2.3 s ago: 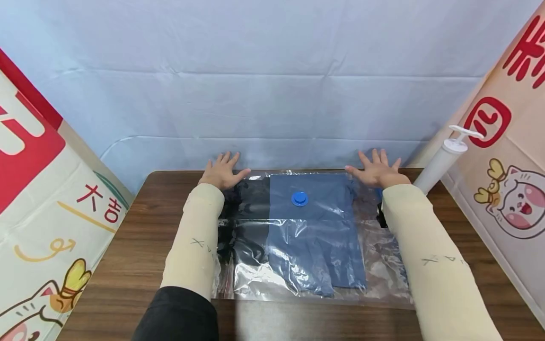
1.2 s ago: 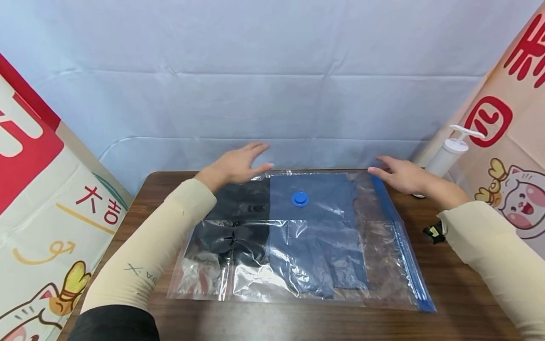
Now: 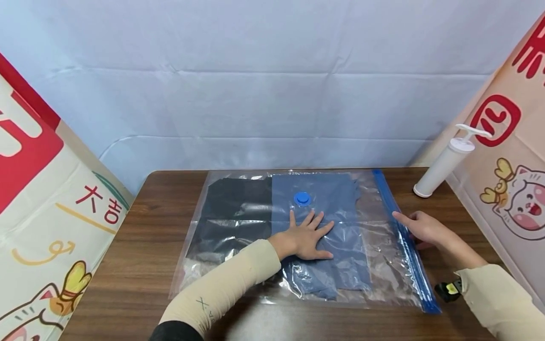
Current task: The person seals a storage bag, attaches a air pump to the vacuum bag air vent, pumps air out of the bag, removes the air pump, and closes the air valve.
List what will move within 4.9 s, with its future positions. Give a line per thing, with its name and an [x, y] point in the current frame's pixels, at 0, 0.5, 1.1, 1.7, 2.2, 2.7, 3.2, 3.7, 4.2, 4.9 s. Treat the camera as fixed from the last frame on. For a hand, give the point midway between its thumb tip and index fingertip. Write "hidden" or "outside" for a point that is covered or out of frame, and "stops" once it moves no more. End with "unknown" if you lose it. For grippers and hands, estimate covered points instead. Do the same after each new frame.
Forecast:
left hand: [340, 237] [340, 238] [339, 238] [336, 236] [329, 231] [310, 218] [289, 210] [293, 229] [289, 230] [278, 238]
right hand: [410, 216] [403, 227] [402, 227] [376, 201] [322, 191] [313, 190] [306, 201] [303, 204] [295, 204] [292, 214]

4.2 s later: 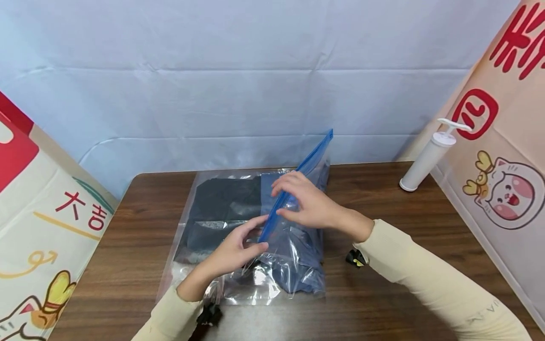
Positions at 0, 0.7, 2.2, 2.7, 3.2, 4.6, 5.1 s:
left hand: [277, 229] [265, 238] [264, 237] [264, 233] [265, 230] stops
right hand: [282, 204] [280, 213] [270, 226] [271, 224] [272, 222] stops

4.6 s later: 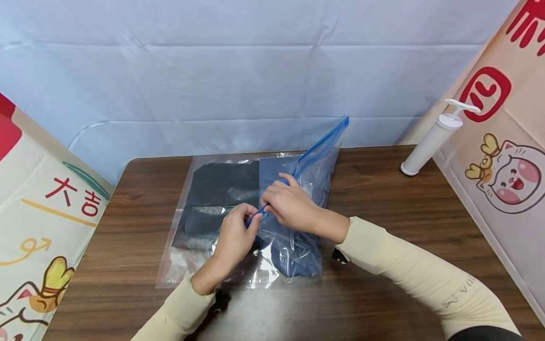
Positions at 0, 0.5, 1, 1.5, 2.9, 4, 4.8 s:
left hand: [265, 216] [265, 215] [265, 213] [267, 212] [270, 207] [273, 204] [276, 203]
right hand: [271, 208] [272, 206] [273, 205] [276, 203] [279, 199] [282, 196] [286, 193]

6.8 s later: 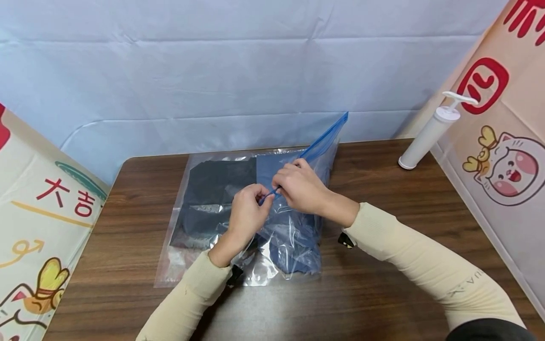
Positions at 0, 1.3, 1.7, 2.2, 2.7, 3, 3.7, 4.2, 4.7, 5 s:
left hand: [278, 197] [281, 194] [281, 193] [281, 193] [285, 190] [284, 191] [285, 190] [283, 190] [286, 186] [286, 185]
right hand: [283, 188] [286, 186] [288, 185] [287, 184] [289, 183] [289, 184] [291, 183] [290, 182] stops

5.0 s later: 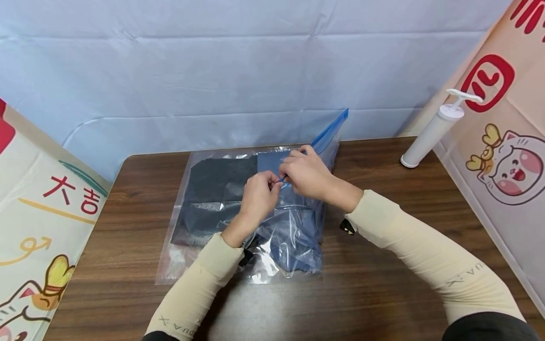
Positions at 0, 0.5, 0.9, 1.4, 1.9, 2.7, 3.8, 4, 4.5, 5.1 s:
left hand: [287, 183] [286, 186] [286, 185] [284, 187] [288, 184] [290, 183] [292, 179] [291, 179] [294, 175] [295, 173]
right hand: [292, 177] [293, 178] [293, 175] [294, 175] [295, 176] [296, 173] [299, 170] [299, 169] [298, 168] [302, 163]

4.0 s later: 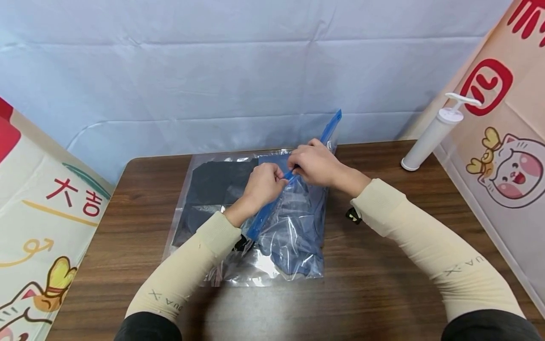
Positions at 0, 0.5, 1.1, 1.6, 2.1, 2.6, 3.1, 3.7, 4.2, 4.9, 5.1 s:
left hand: [292, 181] [294, 177] [295, 176] [296, 175] [296, 173] [296, 173] [296, 172] [295, 173] [300, 167] stops
right hand: [299, 171] [298, 171] [302, 166] [302, 165] [300, 164] [303, 164] [305, 165] [309, 160] stops

